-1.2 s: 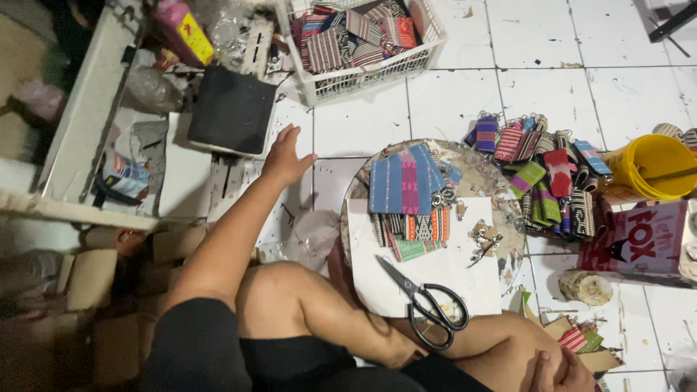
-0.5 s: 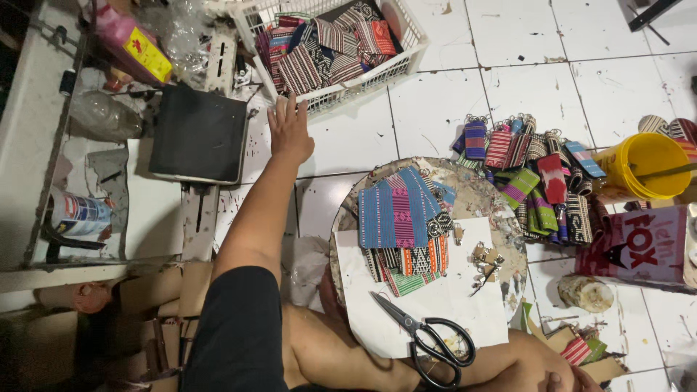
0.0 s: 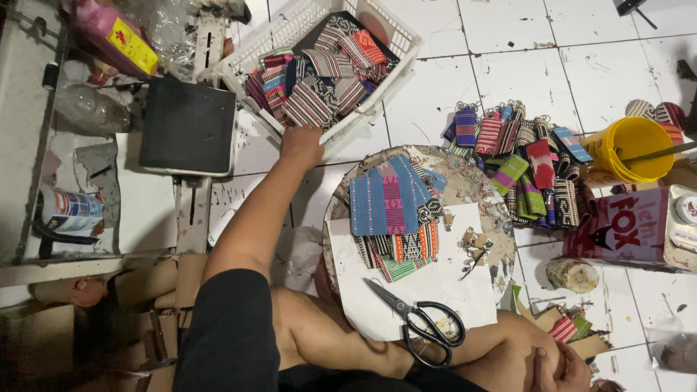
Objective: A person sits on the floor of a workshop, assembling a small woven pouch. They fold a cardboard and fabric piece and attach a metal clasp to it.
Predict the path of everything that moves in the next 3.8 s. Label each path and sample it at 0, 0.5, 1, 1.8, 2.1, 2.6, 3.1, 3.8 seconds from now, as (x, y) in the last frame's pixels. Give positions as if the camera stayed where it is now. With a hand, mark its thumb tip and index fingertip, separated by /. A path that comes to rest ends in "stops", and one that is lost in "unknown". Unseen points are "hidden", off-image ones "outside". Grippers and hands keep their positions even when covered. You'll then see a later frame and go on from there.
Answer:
white plastic basket of woven pouches: (320, 75) (343, 102) (338, 98) (286, 116) (169, 153) (166, 170) (215, 110) (348, 87)
left hand: (320, 146)/(316, 139) (306, 152)/(258, 151) (310, 162)/(309, 161) (257, 193)/(257, 180) (208, 234)/(201, 224) (211, 240)/(205, 231) (227, 201)/(215, 186) (313, 126)/(299, 128)

